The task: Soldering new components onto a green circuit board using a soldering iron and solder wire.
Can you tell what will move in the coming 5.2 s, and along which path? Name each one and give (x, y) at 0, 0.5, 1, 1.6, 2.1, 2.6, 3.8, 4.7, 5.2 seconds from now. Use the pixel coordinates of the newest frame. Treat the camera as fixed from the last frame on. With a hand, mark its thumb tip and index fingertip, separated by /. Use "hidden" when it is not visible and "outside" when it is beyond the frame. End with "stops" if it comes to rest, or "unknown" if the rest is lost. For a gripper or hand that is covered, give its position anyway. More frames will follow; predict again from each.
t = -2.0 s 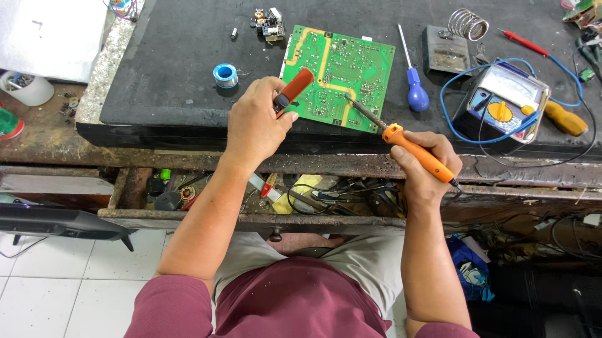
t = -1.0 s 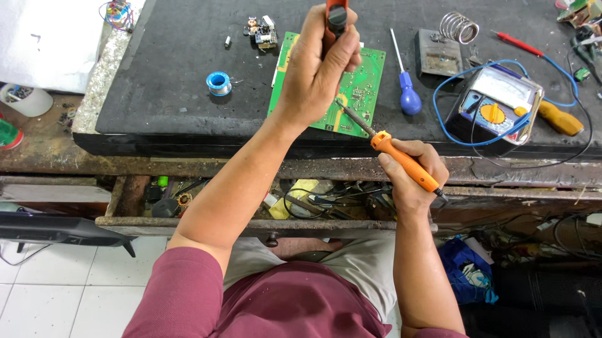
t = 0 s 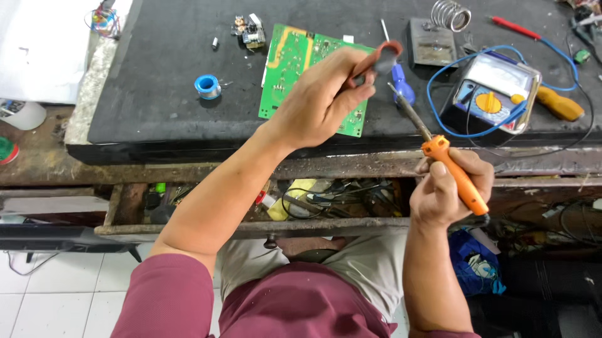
orange soldering iron: (439, 153) (402, 146) (375, 138) (346, 146) (350, 147) (353, 141) (351, 148) (393, 137) (390, 140)
red and black desoldering pump: (365, 68) (249, 138) (252, 116) (275, 129) (272, 130) (273, 131) (268, 129) (263, 114) (262, 114)
green circuit board: (310, 66) (310, 66) (310, 66) (310, 66) (310, 66) (310, 66) (310, 66) (299, 86) (298, 87)
left hand: (370, 88)/(366, 92) (247, 124)/(270, 145) (230, 93)/(237, 90) (253, 105)/(260, 103) (254, 108)/(257, 107) (253, 109)/(256, 108) (248, 107)/(252, 103) (292, 131)/(262, 92) (291, 131)/(261, 93)
right hand: (441, 171)/(455, 164) (403, 162)/(418, 152) (362, 168)/(374, 147) (331, 173)/(354, 157) (332, 172)/(352, 162) (335, 166)/(352, 155) (329, 176)/(351, 163) (395, 146)/(409, 141) (392, 148)/(405, 143)

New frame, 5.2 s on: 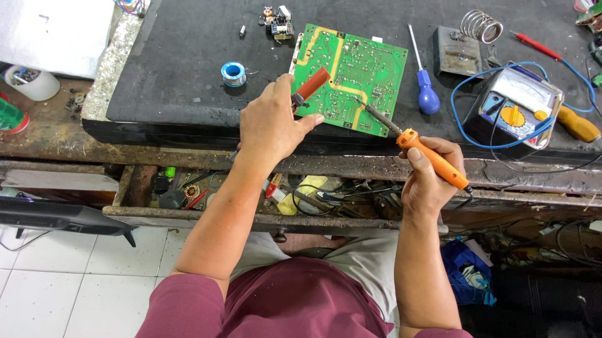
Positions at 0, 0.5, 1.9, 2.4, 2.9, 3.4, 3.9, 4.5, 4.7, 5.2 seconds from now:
orange soldering iron: (413, 144) (411, 144) (424, 124) (423, 124) (425, 123) (432, 104) (432, 99) (431, 113) (430, 114) (430, 118)
red and black desoldering pump: (289, 106) (288, 107) (289, 104) (289, 104) (289, 104) (290, 103) (290, 102) (351, 39) (375, 31) (392, 35)
green circuit board: (347, 80) (346, 79) (347, 79) (347, 79) (347, 78) (347, 78) (347, 77) (407, 79) stops
left hand: (316, 125)/(290, 84) (316, 125)/(290, 86) (316, 122)/(290, 85) (317, 124)/(290, 84) (317, 123)/(291, 84) (321, 122)/(291, 86) (319, 122)/(291, 82) (371, 53)/(373, 34) (394, 45)/(399, 23) (410, 47)/(413, 30)
right hand: (415, 152)/(427, 148) (410, 155)/(425, 149) (423, 135)/(435, 126) (422, 137)/(436, 126) (423, 136)/(435, 124) (437, 120)/(440, 103) (436, 118)/(438, 101) (435, 131)/(440, 115) (431, 132)/(439, 117) (429, 135)/(437, 121)

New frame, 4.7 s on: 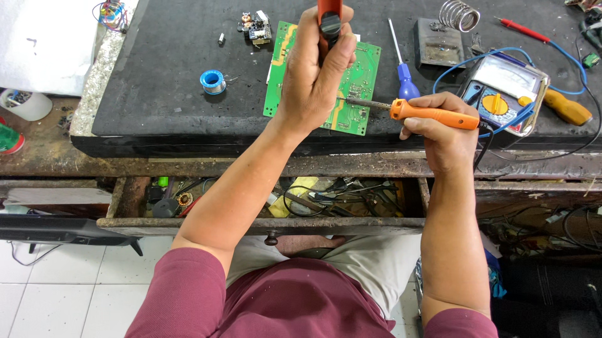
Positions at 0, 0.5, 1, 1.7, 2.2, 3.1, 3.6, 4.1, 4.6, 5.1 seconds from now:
orange soldering iron: (405, 110) (406, 114) (454, 138) (392, 133) (386, 136) (385, 133) (384, 137) (384, 136) (418, 152) (394, 141)
red and black desoldering pump: (329, 34) (348, 35) (299, 92) (249, 113) (258, 119) (256, 112) (284, 32) (306, 24) (309, 60) (248, 122)
green circuit board: (346, 83) (346, 83) (346, 83) (319, 82) stops
left hand: (348, 46)/(353, 24) (367, 46)/(370, 29) (329, 117)/(329, 117) (282, 125)/(249, 91) (291, 129)/(265, 100) (281, 120)/(261, 95) (304, 41)/(305, 28) (325, 27)/(324, 29) (327, 88)/(328, 86) (251, 126)/(267, 135)
right hand: (407, 128)/(415, 112) (406, 131)/(414, 116) (456, 155)/(470, 145) (391, 143)/(406, 136) (385, 145)/(401, 139) (384, 142)/(401, 131) (383, 148)/(396, 137) (384, 148)/(397, 138) (420, 165)/(435, 157) (396, 151)/(411, 144)

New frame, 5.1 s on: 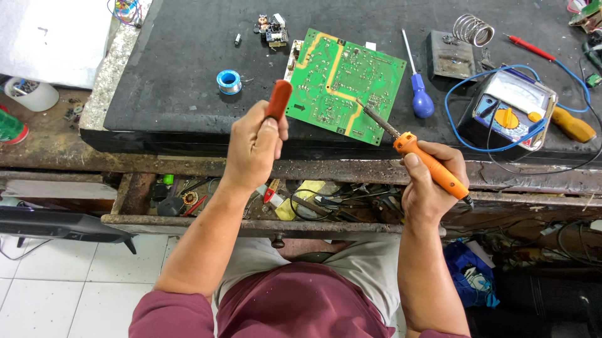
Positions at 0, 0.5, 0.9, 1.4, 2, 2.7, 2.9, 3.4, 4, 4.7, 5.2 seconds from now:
orange soldering iron: (411, 148) (407, 134) (415, 146) (410, 146) (409, 144) (412, 142) (411, 143) (411, 143) (414, 137) (433, 147) (413, 142)
red and black desoldering pump: (271, 122) (279, 114) (282, 118) (281, 120) (316, 46) (350, 31) (353, 31) (357, 34) (364, 34) (369, 58) (286, 103)
green circuit board: (345, 86) (344, 87) (343, 86) (344, 87) (372, 86) stops
left hand: (273, 126)/(288, 136) (303, 129)/(289, 105) (306, 135)/(289, 116) (305, 135)/(288, 119) (341, 51)/(334, 45) (371, 37)/(369, 31) (374, 39)/(370, 31) (378, 45)/(375, 31) (384, 44)/(381, 28) (389, 78)/(378, 81) (288, 81)/(304, 87)
right hand: (413, 158)/(428, 152) (411, 146)/(421, 140) (418, 155)/(432, 150) (414, 154)/(426, 150) (408, 158)/(422, 147) (412, 155)/(423, 145) (412, 156)/(421, 146) (411, 157)/(422, 145) (415, 151)/(424, 139) (436, 162)/(446, 154) (414, 152)/(427, 144)

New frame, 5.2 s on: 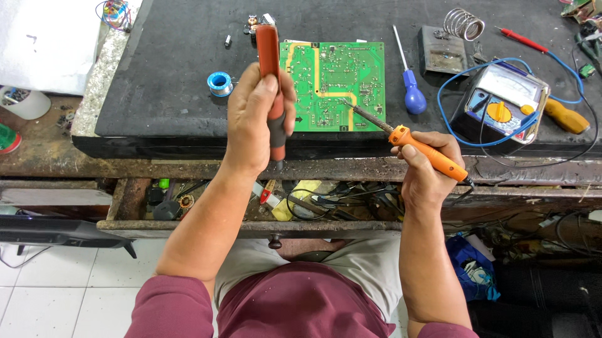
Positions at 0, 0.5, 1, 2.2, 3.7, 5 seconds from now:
orange soldering iron: (405, 140) (402, 138) (396, 145) (418, 134) (414, 115) (429, 108)
red and black desoldering pump: (274, 105) (280, 61) (327, 42) (246, 104) (254, 100) (232, 90)
green circuit board: (334, 86) (334, 86) (334, 86) (334, 86) (334, 86) (354, 75)
left hand: (274, 84)/(291, 89) (289, 53)/(292, 42) (346, 49)/(347, 33) (254, 104)/(269, 110) (269, 112)/(260, 71) (287, 88)/(308, 34)
right hand: (406, 150)/(420, 142) (405, 150)/(416, 141) (392, 162)/(406, 150) (416, 146)/(433, 137) (412, 135)/(424, 116) (398, 131)/(411, 125)

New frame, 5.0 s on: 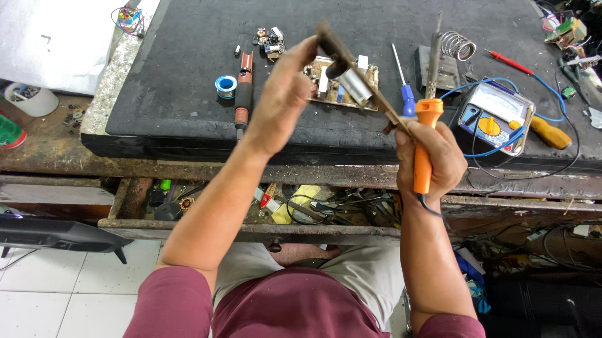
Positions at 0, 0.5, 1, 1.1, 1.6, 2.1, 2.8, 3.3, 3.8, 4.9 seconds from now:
orange soldering iron: (428, 116) (417, 110) (431, 104) (434, 104) (424, 104) (425, 101) (427, 102) (412, 105) (426, 149) (374, 144)
green circuit board: (362, 83) (373, 82) (388, 86) (392, 86) (385, 86) (380, 83) (383, 87) (378, 84) (323, 87) (321, 104)
left hand: (303, 91)/(321, 45) (368, 98)/(354, 57) (382, 89)/(371, 76) (383, 88)/(366, 90) (373, 85)/(360, 94) (366, 109)/(359, 92) (371, 100)/(376, 79) (365, 102)/(374, 73) (312, 92)/(317, 66) (309, 102)/(312, 76)
right hand: (400, 137)/(412, 131) (392, 136)/(411, 125) (402, 127)/(416, 119) (406, 127)/(418, 119) (396, 125)/(406, 121) (396, 121)/(412, 114) (398, 123)/(415, 117) (377, 127)/(396, 120) (444, 185)/(435, 153) (379, 159)/(387, 147)

